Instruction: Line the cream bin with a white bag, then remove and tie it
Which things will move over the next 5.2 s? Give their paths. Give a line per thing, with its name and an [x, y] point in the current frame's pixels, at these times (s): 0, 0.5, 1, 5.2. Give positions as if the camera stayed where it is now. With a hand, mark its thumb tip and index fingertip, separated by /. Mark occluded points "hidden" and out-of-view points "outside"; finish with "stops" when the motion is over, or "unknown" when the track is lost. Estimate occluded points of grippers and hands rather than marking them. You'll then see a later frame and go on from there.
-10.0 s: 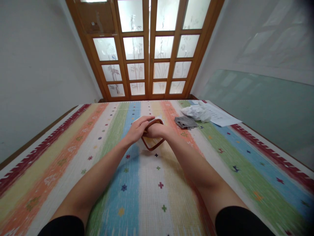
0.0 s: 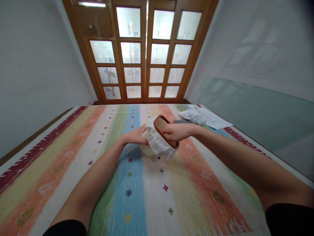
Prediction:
cream bin with brown rim and white liner: [159, 135] [142, 152] [141, 148] [150, 134]
right hand: [163, 138]/[162, 142] [164, 190]/[152, 175] [159, 164]/[158, 169] [150, 125]/[136, 128]

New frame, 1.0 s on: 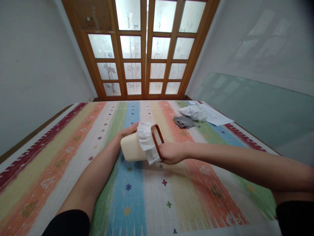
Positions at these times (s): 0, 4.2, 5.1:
cream bin with brown rim and white liner: [141, 144] [150, 130] [145, 134]
left hand: [141, 120]/[146, 129] [137, 123]/[142, 122] [134, 122]/[139, 126]
right hand: [158, 160]/[157, 165] [150, 121]/[135, 124] unknown

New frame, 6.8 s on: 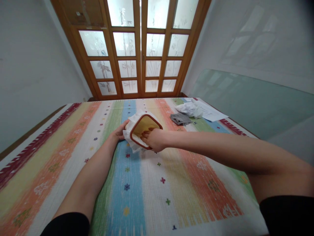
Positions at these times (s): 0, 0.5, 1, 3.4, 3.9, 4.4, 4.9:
cream bin with brown rim and white liner: [142, 130] [144, 117] [142, 121] [152, 119] [154, 125] [148, 119] [143, 112]
left hand: [130, 121]/[137, 125] [127, 116]/[137, 118] [128, 117]/[137, 117] [136, 118]/[144, 119] [136, 120]/[145, 123] [130, 117]/[140, 119] [125, 117]/[140, 120]
right hand: [148, 148]/[141, 139] [126, 134]/[136, 135] [139, 132]/[141, 130] unknown

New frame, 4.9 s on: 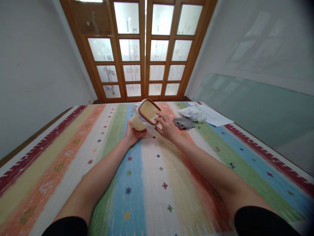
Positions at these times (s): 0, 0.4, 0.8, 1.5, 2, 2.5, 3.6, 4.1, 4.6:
cream bin with brown rim and white liner: [146, 116] [154, 113] [167, 110] [154, 119] [155, 119] [155, 119] [176, 108] stops
left hand: [129, 120]/[143, 123] [137, 122]/[141, 123] [141, 125]/[145, 125] [141, 109]/[142, 106] [148, 109]/[145, 104] [154, 119]/[146, 107] [154, 129]/[155, 124] [147, 127]/[147, 122] [146, 135]/[145, 128]
right hand: [155, 126]/[153, 121] [155, 116]/[157, 114] [167, 109]/[169, 107] [170, 109]/[165, 105] [163, 110]/[164, 103] [158, 120]/[162, 107] [174, 104]/[177, 103] [161, 116]/[164, 109] [149, 136]/[148, 128]

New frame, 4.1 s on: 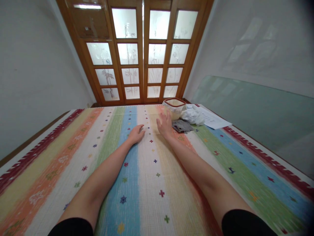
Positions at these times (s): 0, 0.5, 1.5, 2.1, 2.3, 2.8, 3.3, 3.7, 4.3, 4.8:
left hand: [144, 132]/[144, 126] [143, 140]/[143, 132] [145, 142]/[143, 133] stops
right hand: [158, 120]/[161, 113] [146, 140]/[145, 132] [145, 142]/[144, 133] stops

